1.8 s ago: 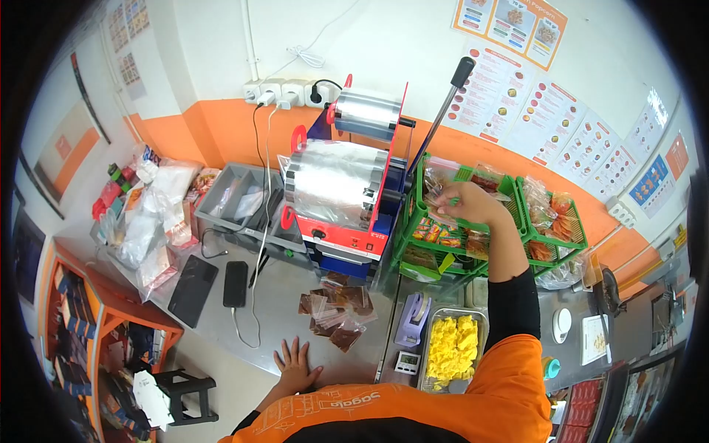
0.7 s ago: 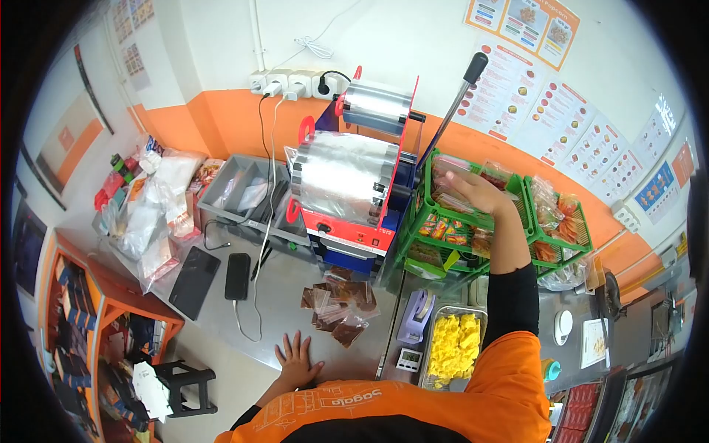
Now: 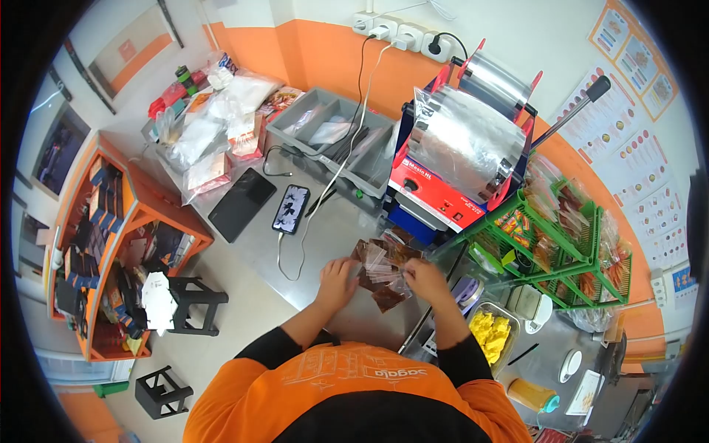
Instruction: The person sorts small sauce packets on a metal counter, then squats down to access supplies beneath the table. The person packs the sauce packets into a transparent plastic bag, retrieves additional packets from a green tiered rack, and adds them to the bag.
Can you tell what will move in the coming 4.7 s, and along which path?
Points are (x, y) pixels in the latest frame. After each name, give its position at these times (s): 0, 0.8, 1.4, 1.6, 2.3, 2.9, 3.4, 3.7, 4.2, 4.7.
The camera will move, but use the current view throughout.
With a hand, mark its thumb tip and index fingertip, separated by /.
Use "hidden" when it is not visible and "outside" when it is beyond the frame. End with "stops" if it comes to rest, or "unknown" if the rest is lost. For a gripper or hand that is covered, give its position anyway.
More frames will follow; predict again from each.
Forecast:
bunch of brown sauce packets: (383, 264) (393, 258) (395, 260) (397, 258) (402, 264) (403, 276) (401, 272) (394, 271) (363, 271) (350, 272)
left hand: (358, 279)/(354, 262) (379, 269)/(370, 253) (380, 267)/(371, 249) (379, 266)/(372, 251) (378, 267)/(374, 250) (365, 258)/(366, 252) (361, 254)/(362, 248) (352, 254)/(354, 246) (343, 258)/(347, 255) (335, 263)/(342, 259)
right hand: (402, 276)/(408, 266) (394, 259)/(396, 253) (403, 260)/(402, 258) (405, 264)/(403, 260) (400, 270)/(398, 268) (392, 264)/(389, 263) (394, 272)/(392, 270) (392, 277)/(390, 271) (374, 287)/(372, 280) (341, 274)/(338, 265)

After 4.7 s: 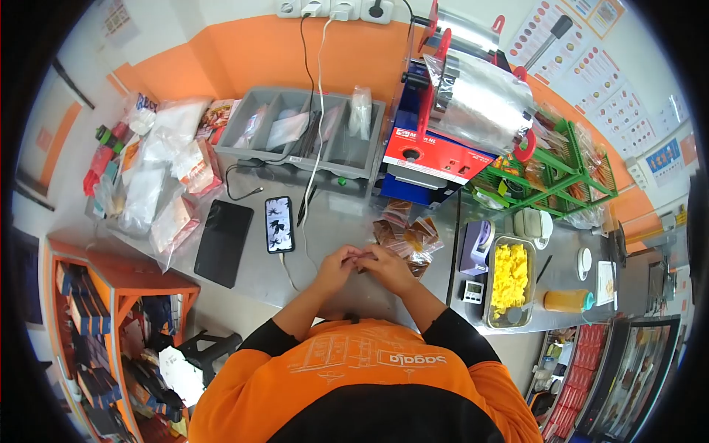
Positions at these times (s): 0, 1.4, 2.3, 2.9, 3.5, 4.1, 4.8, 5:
bunch of brown sauce packets: (358, 260) (356, 261) (357, 271) (356, 271) (358, 280) stops
left hand: (354, 260)/(359, 253) (353, 276)/(358, 272) (353, 277)/(355, 275) (350, 280)/(354, 277) (353, 285)/(358, 281) (350, 281)/(356, 264) (352, 280)/(355, 267) (358, 279)/(361, 264)
right hand: (367, 269)/(362, 262) (374, 262)/(372, 257) (362, 267)/(363, 263) (432, 242)/(439, 236) (355, 271)/(355, 258) (405, 236)/(404, 231) (359, 283)/(355, 271) (362, 279)/(360, 274)

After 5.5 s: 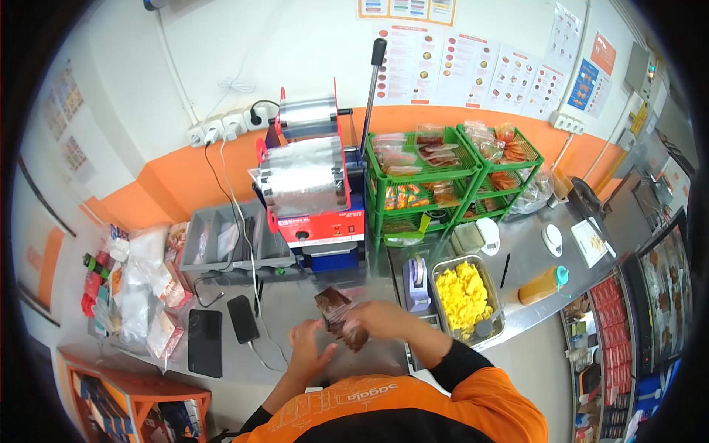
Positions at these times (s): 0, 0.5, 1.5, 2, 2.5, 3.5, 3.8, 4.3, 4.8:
bunch of brown sauce packets: (353, 331) (438, 152) (421, 161) stops
bunch of dark brown sauce packets: (332, 307) (332, 307) (332, 307) (332, 307) (342, 313) (342, 313) (337, 320) (336, 349) (334, 354)
left hand: (331, 344)/(322, 325) (352, 361)/(340, 345) (345, 366)/(332, 350) (332, 336)/(323, 323) (334, 324)/(330, 309) (324, 305)/(320, 303) (310, 324)/(305, 323) (327, 353)/(324, 346) (329, 359)/(329, 350)
right hand: (360, 327)/(351, 323) (446, 140)/(436, 132) (416, 160)/(415, 157) (368, 309)/(361, 301) (352, 314)/(338, 298) (352, 310)/(355, 300) (364, 316)/(366, 310) (333, 343)/(328, 342) (353, 313)/(358, 304)

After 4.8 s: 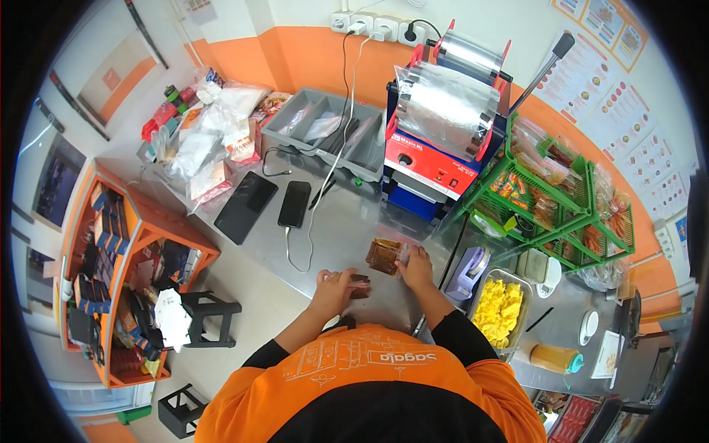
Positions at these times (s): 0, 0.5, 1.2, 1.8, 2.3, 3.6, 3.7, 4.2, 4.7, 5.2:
amber sauce packets: (563, 152) (563, 152) (563, 152) (563, 152) (563, 152) (567, 155) (573, 182) (576, 194) stops
dark red sauce packets: hidden hidden hidden (573, 172) (573, 172) (573, 172) (573, 172) (564, 168) (557, 163) (576, 184)
right hand: (399, 261)/(409, 256) (394, 254)/(402, 251) (397, 251)/(404, 249) (364, 280)/(364, 274) (566, 194)/(573, 192) (580, 176)/(581, 175) (583, 184)/(585, 182) (574, 177)/(576, 165) (561, 177)/(558, 165) (572, 180)/(578, 180)

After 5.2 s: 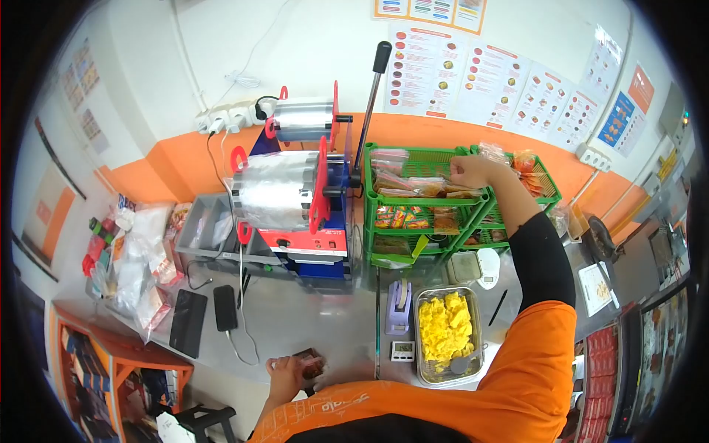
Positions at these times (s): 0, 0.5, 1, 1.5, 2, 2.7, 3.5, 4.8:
bunch of dark brown sauce packets: (308, 363) (311, 359) (314, 360) (313, 360) (316, 364) (434, 147) (425, 163) (423, 166)
left hand: (300, 367)/(300, 363) (307, 361)/(304, 353) (311, 364)/(306, 357) (309, 365)/(306, 358) (315, 363)/(308, 357) unknown
right hand: (452, 179)/(460, 175) (336, 355)/(330, 336) (325, 359)/(319, 341) (320, 353)/(321, 348) (324, 363)/(320, 359) (450, 134)/(450, 128) (424, 161)/(429, 152) (444, 356)/(450, 343)

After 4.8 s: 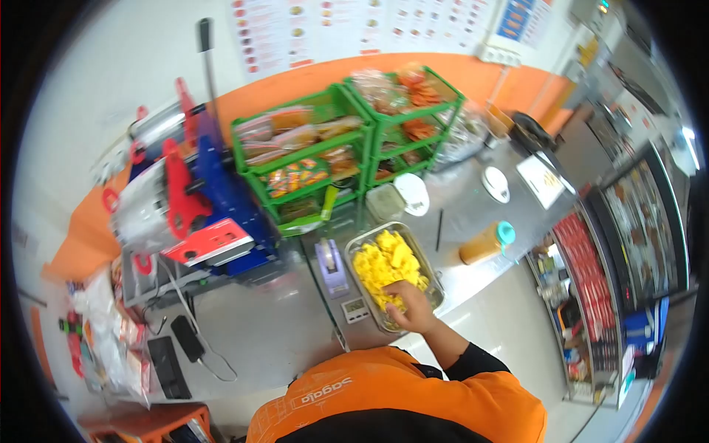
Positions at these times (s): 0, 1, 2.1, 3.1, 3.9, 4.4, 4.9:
orange bottle with teal cap: (485, 244) (312, 288) (263, 278) (263, 278) (263, 278) (263, 278) hidden
brown cardboard box with red print: hidden hidden (231, 356) (231, 356) (233, 354) (230, 354) (226, 371)
left hand: (286, 382)/(278, 369) (330, 434)/(332, 431) outside (253, 421)/(248, 423) (246, 414)/(240, 417) (246, 411)/(242, 413) (246, 402)/(232, 399)
right hand: (390, 304)/(391, 288) (329, 294)/(318, 265) (331, 428)/(323, 418) (262, 366)/(259, 355) (240, 368)/(229, 358) (225, 373)/(216, 376) (235, 381)/(233, 385)

